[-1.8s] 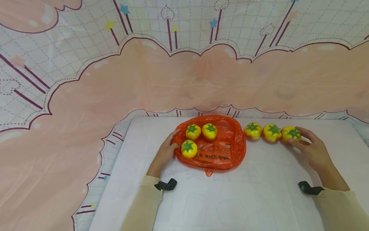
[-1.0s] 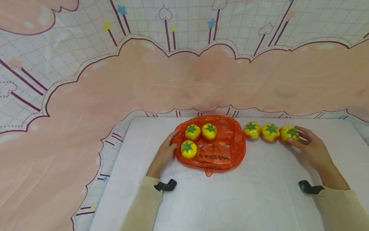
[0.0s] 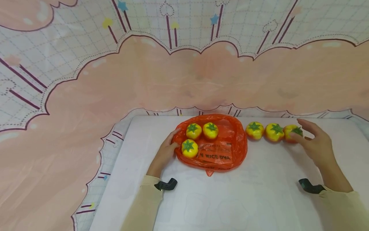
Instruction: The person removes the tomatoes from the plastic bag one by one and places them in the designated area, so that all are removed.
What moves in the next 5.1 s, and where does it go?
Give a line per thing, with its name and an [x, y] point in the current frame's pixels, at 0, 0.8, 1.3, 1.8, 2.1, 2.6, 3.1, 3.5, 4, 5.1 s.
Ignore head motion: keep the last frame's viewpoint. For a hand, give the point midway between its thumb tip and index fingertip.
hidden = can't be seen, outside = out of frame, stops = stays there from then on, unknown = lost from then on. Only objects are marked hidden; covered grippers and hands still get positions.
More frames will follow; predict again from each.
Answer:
right hand: [290, 124] [256, 126] [238, 128] [223, 129] [216, 129] [210, 128] stops

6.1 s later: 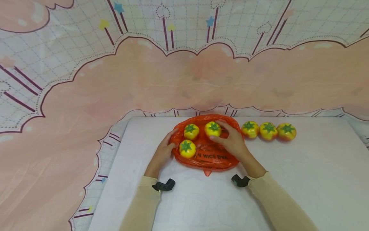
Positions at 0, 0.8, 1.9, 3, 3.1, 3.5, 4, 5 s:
yellow tomato with green top: [213, 130] [223, 130] [243, 129] [259, 138] [259, 139] [258, 144] [256, 146] [256, 148]
right hand: [209, 129] [219, 129] [241, 128] [257, 137] [257, 138] [256, 142] [254, 146] [252, 147]

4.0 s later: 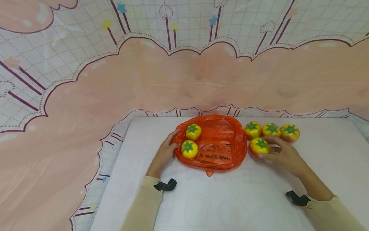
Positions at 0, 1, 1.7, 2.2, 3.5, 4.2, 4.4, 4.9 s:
right hand: [257, 147] [255, 148] [254, 149] [254, 148] [239, 136] [216, 137] [212, 139] [201, 143]

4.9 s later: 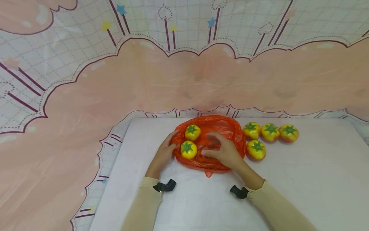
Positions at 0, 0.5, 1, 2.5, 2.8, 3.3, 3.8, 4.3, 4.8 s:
yellow tomato with green top: [189, 150] [189, 150] [189, 149] [190, 149] [192, 148] [200, 145] [223, 140] [236, 139] [246, 138]
right hand: [200, 143] [189, 148] [185, 147] [185, 147] [188, 146] [197, 143] [222, 138] [235, 136] [246, 134]

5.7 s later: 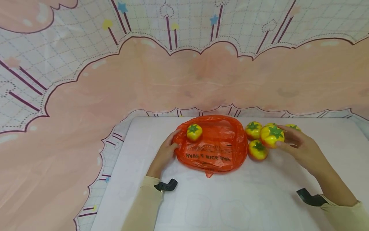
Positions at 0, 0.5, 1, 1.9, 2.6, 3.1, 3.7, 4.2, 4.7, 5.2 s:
yellow tomato with green top: [272, 137] [280, 138] [281, 143] [278, 148] stops
right hand: [273, 135] [280, 136] [280, 141] [276, 146] [276, 146] [277, 147] [279, 142] [276, 136] [256, 131] [237, 132]

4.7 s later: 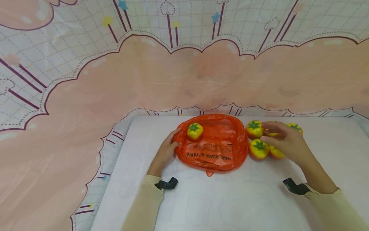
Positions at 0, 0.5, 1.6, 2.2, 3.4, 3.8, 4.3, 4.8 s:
right hand: [257, 131] [238, 132] [212, 133] [201, 132] [192, 130] stops

